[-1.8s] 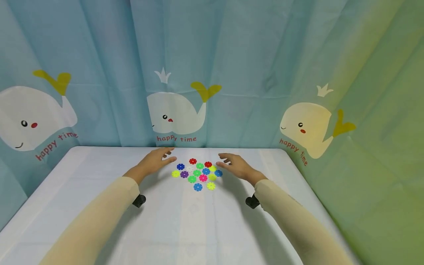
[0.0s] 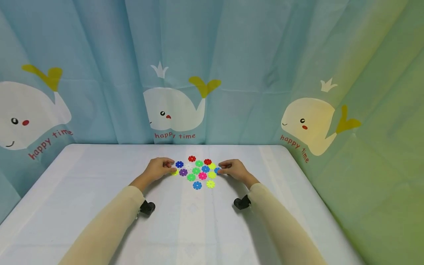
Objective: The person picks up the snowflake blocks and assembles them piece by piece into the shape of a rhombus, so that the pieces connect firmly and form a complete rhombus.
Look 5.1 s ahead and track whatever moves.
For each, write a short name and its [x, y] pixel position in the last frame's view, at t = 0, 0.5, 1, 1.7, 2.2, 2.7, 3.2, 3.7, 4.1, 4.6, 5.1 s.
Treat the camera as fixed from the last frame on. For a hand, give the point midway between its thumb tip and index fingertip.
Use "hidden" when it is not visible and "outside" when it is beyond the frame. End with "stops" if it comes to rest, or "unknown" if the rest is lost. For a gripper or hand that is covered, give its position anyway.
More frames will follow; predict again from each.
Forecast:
yellow snowflake block: [174, 172] [174, 171] [174, 171] [173, 172] [172, 175] [175, 179] [179, 182] [183, 185] [186, 187] [188, 186] [190, 187]
light blue snowflake block: [217, 171] [218, 170] [220, 170] [220, 171] [221, 174] [221, 177] [220, 179] [217, 182] [214, 183] [208, 185] [205, 185]
left hand: [183, 166] [183, 170] [183, 171] [182, 171] [181, 173] [184, 176] [188, 180] [193, 183] [196, 185] stops
right hand: [226, 169] [225, 171] [227, 171] [230, 170] [231, 172] [230, 177] [229, 179] [225, 182] [222, 183] [217, 185] [214, 185]

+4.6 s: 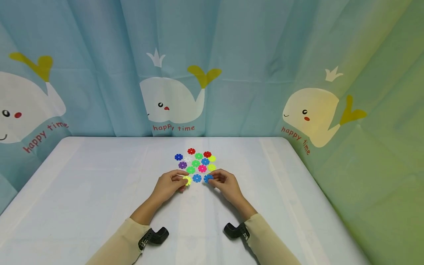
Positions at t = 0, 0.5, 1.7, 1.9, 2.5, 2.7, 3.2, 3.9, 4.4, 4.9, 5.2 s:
light blue snowflake block: [208, 179] [205, 179] [201, 178] [201, 177] [199, 178] stops
left hand: [196, 178] [199, 178] [202, 176] [202, 175] [202, 178] [202, 179] [203, 181] stops
right hand: [217, 179] [214, 179] [211, 178] [210, 178] [210, 180] [209, 181] [207, 182] [208, 181] [208, 181] [208, 182] [210, 178]

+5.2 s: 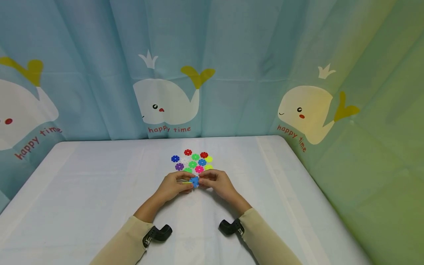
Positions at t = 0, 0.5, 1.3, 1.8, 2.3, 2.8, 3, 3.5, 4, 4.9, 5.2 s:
yellow snowflake block: [209, 167] [209, 167] [208, 168] [210, 167] [210, 167] [211, 169] [212, 170] [211, 173] [206, 178] [202, 180] [201, 180]
right hand: [207, 179] [219, 167] [216, 168] [218, 168] [219, 167] [219, 168] [220, 169] [218, 172] [214, 177] [211, 180] [210, 180]

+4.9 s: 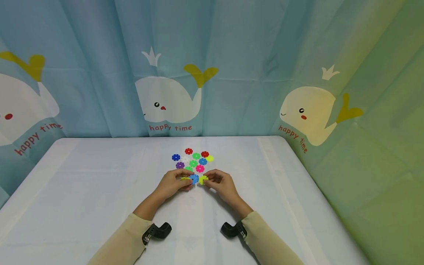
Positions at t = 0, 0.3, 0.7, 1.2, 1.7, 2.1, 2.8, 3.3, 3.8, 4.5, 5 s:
yellow snowflake block: [203, 180] [202, 179] [202, 180] [202, 181] [202, 181] [200, 183] [199, 182] [197, 182] stops

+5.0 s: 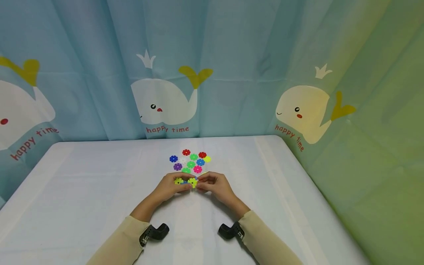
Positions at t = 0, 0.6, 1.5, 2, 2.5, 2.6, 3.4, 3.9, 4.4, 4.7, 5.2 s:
yellow snowflake block: hidden [206, 176] [206, 176] [206, 176] [206, 176] [206, 176] [202, 178] [200, 180] [200, 181] stops
right hand: [206, 182] [217, 171] [213, 176] [214, 176] [214, 175] [214, 175] [210, 177] [210, 178] stops

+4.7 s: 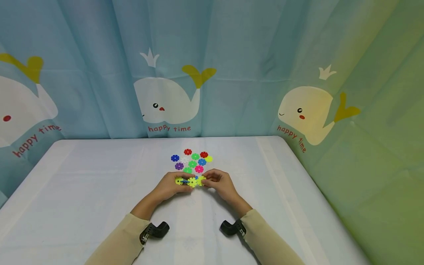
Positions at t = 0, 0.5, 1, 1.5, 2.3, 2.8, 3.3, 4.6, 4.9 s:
yellow snowflake block: [179, 181] [180, 182] [179, 180] [180, 181] [180, 181] [180, 180] [179, 180] [184, 197] [184, 197]
light blue snowflake block: [185, 182] [186, 183] [185, 181] [185, 181] [186, 179] [186, 179] [185, 178] [190, 193] [190, 193]

